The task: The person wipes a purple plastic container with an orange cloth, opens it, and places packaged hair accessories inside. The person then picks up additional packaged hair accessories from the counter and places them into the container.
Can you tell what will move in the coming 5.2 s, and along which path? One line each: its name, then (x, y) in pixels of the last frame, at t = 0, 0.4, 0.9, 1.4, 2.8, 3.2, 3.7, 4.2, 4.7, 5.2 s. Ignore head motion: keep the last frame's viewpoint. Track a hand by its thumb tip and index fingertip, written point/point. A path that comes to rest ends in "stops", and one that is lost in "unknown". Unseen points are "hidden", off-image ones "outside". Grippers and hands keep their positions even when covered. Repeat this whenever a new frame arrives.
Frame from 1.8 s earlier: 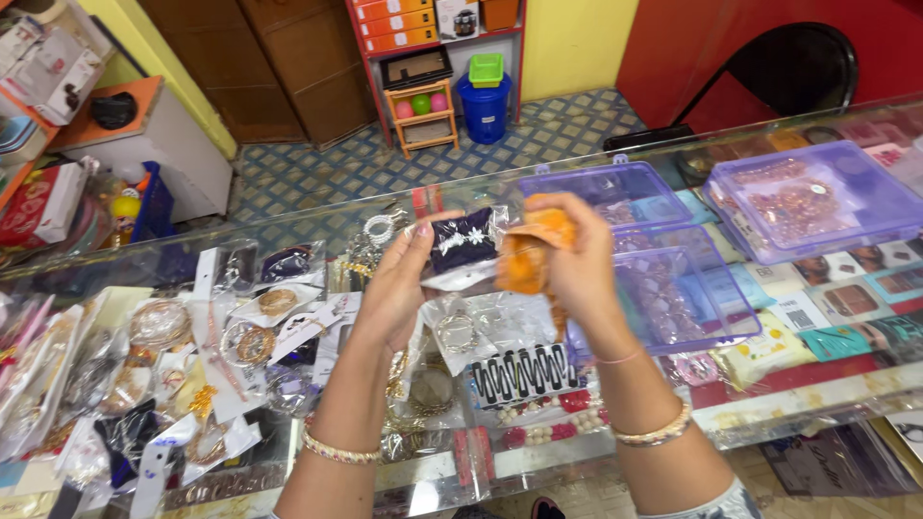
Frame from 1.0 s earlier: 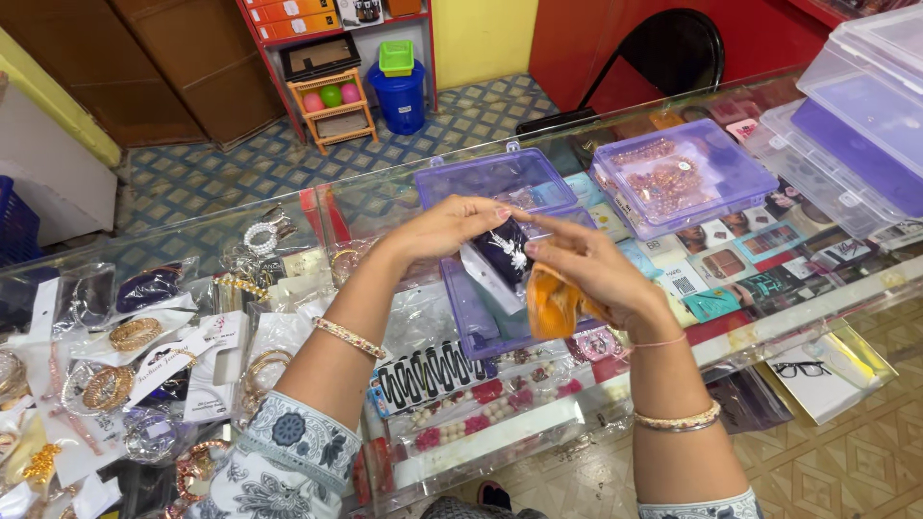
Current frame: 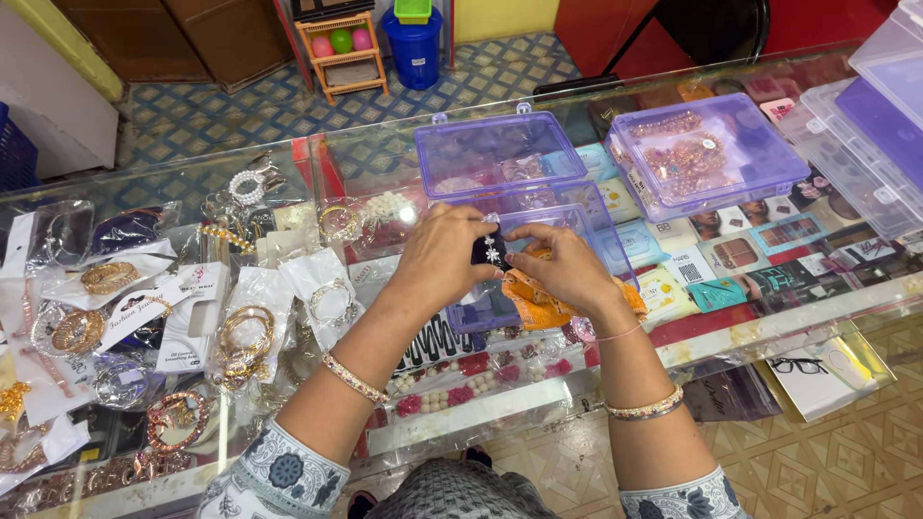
orange patterned cloth: (539, 300) (536, 302) (517, 272) (237, 207) (233, 182) (291, 162) (363, 244) (390, 250) (339, 268) (295, 165)
packaged thin bracelet on navy cushion: (127, 231) (127, 231) (127, 231) (127, 231) (195, 178) (268, 181) (295, 179) (339, 176) (265, 204) (322, 233)
left hand: (495, 280)/(492, 226) (486, 283)/(481, 221) (478, 266)/(473, 210) (226, 207)/(261, 197) (196, 169)/(228, 161) (262, 175)/(310, 160) (232, 157)/(284, 143) (303, 196)/(263, 151) (292, 187)/(285, 175) (304, 200)/(326, 177)
right hand: (510, 262)/(508, 240) (509, 262)/(505, 243) (496, 222)/(492, 202) (215, 212)/(210, 182) (227, 182)/(246, 132) (283, 183)/(272, 139) (367, 220)/(356, 193) (373, 191)/(392, 164) (331, 259)/(307, 224) (308, 174)/(311, 124)

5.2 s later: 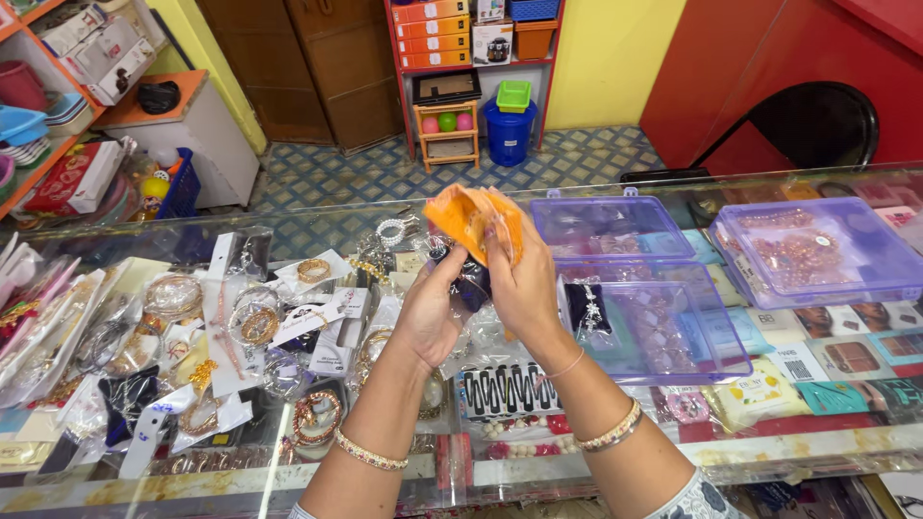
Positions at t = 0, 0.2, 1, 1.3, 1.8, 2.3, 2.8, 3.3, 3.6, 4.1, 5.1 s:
orange patterned cloth: (473, 219) (458, 253) (514, 305) (529, 275) (554, 251) (492, 216) (497, 215) (630, 251) (673, 291) (699, 326) (652, 333)
packaged thin bracelet on navy cushion: (464, 277) (469, 214) (499, 257) (506, 268) (489, 269) (475, 252) (460, 244) (485, 241) (585, 251) (677, 277) (627, 297)
left hand: (457, 248)/(471, 231) (440, 235)/(459, 222) (496, 288)/(527, 263) (497, 270)/(496, 251) (467, 236)/(471, 237) (444, 227)/(467, 221) (424, 216)/(454, 213) (441, 206)/(464, 211) (562, 208)/(562, 213) (675, 236)/(667, 234) (620, 347)/(610, 277)
right hand: (487, 228)/(488, 189) (464, 270)/(472, 220) (571, 220)/(511, 215) (524, 243)/(517, 222) (538, 233)/(546, 214) (513, 237)/(497, 194) (529, 235)/(506, 195) (663, 198)/(633, 210) (676, 256)/(683, 228) (698, 289)/(699, 284) (668, 311)/(668, 292)

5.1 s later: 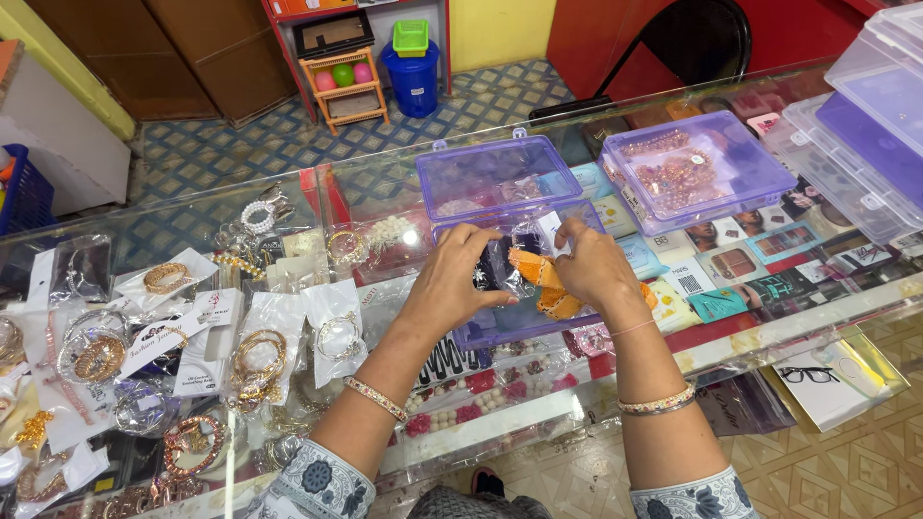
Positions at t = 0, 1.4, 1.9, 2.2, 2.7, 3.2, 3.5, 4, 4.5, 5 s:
orange patterned cloth: (551, 284) (575, 279) (541, 283) (568, 305) (574, 280) (601, 282) (601, 278) (588, 276) (583, 295) (567, 291)
packaged silver flower jewelry on dark cushion: (480, 274) (487, 276) (485, 273) (485, 278) (488, 236) (579, 231) (585, 229) (573, 229) (557, 256) (532, 260)
packaged thin bracelet on navy cushion: (516, 254) (529, 261) (529, 251) (537, 261) (533, 257) (529, 259) (522, 262) (510, 267) (504, 274) (496, 280)
left hand: (513, 306)/(497, 235) (501, 313)/(495, 241) (496, 318)/(481, 236) (491, 320)/(485, 240) (495, 275)/(483, 190) (540, 292)/(540, 219) (510, 294)/(513, 248) (534, 305)/(486, 262) (530, 299)/(499, 241) (518, 306)/(492, 247)
right hand: (564, 260)/(562, 240) (579, 245)/(574, 231) (518, 268)/(566, 273) (551, 283)/(545, 250) (567, 254)/(564, 223) (581, 247)/(605, 211) (590, 239)/(619, 196) (584, 234)/(602, 194) (570, 258)/(588, 214) (549, 261)/(557, 226)

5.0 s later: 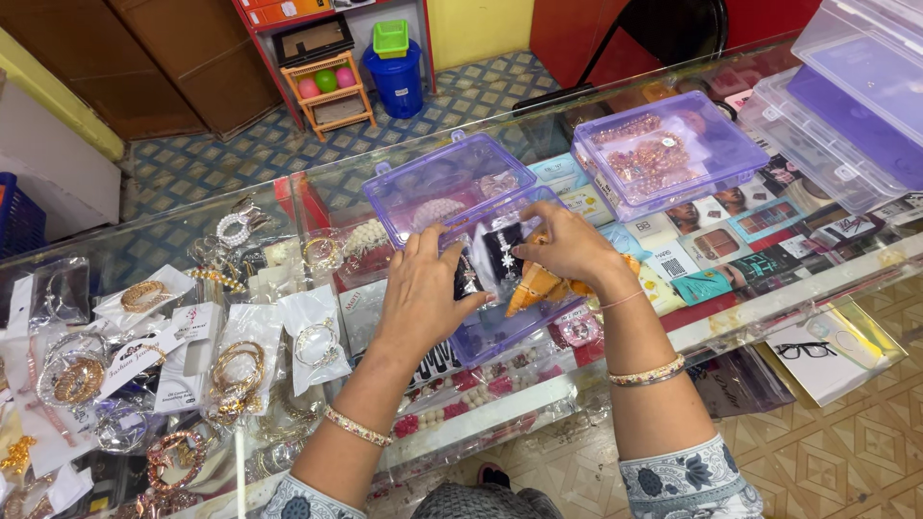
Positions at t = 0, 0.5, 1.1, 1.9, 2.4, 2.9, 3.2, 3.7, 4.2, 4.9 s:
orange patterned cloth: (539, 283) (525, 278) (522, 299) (577, 243) (374, 254) (220, 281) (176, 286) (169, 288) (66, 295) (203, 233)
packaged thin bracelet on navy cushion: (466, 277) (458, 274) (469, 265) (468, 268) (452, 271) (435, 274) stops
packaged silver band on black cushion: (52, 293) (52, 293) (52, 293) (52, 293) (52, 293) (52, 293) (52, 293) (34, 284) (137, 230) (272, 288)
purple plastic container with hinged lid: (482, 252) (482, 252) (496, 245) stops
left hand: (487, 301)/(458, 243) (480, 305)/(464, 240) (487, 306)/(475, 231) (498, 302)/(471, 225) (377, 256)/(370, 223) (185, 304)/(141, 255) (39, 307)/outside (92, 277)/(47, 246) (97, 245)/(155, 223) (227, 267)/(282, 232)
right hand: (519, 254)/(526, 219) (496, 245)/(513, 237) (513, 277)/(523, 233) (553, 202)/(560, 179) (355, 202)/(360, 173) (223, 252)/(212, 226) (176, 257)/(166, 231) (167, 262)/(169, 229) (89, 311)/(67, 261) (231, 259)/(202, 226)

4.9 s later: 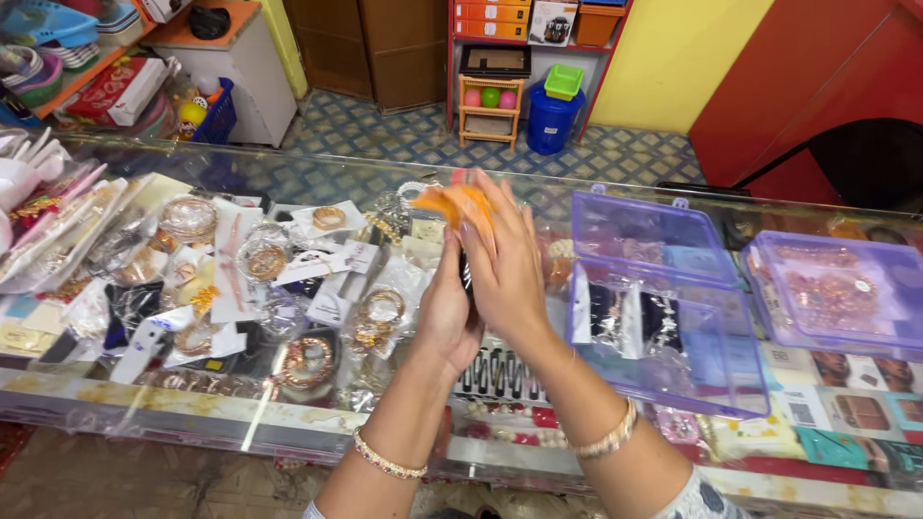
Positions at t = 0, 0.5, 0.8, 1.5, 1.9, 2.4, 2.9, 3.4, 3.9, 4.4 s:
orange patterned cloth: (456, 206) (446, 312) (464, 183) (454, 211) (458, 273) (479, 358) (477, 311) (449, 312) (512, 240) (480, 276)
packaged silver band on black cushion: (467, 270) (454, 235) (448, 221) (456, 263) (456, 215) (470, 258) (419, 269) (459, 245) (487, 255) (469, 229)
left hand: (444, 239)/(487, 226) (411, 225)/(451, 211) (418, 216)/(439, 192) (438, 229)/(454, 207) (410, 225)/(453, 216) (423, 226)/(451, 217) (381, 226)/(442, 214) (408, 219)/(483, 200) (454, 220)/(518, 201) (416, 201)/(506, 184)
right hand: (468, 236)/(455, 200) (466, 336)/(451, 289) (478, 222)/(471, 179) (460, 238)/(455, 192) (466, 298)/(436, 255) (479, 282)/(498, 247) (457, 282)/(474, 242) (461, 333)/(453, 278) (527, 243)/(529, 209) (503, 313)/(482, 272)

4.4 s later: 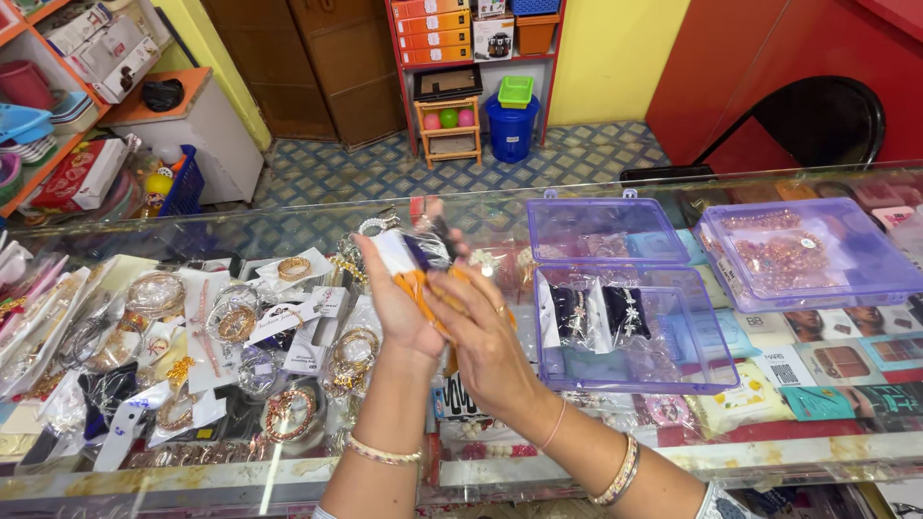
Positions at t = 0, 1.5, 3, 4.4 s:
orange patterned cloth: (428, 296) (482, 358) (474, 350) (474, 350)
packaged silver band on black cushion: (412, 252) (417, 251) (744, 310) (686, 307)
left hand: (356, 234)/(441, 204) (328, 238)/(396, 199) (662, 315)/(664, 274) (659, 334)/(643, 285)
right hand: (456, 328)/(427, 292) (450, 354)/(440, 304) (737, 324)/(745, 303) (683, 339)/(695, 305)

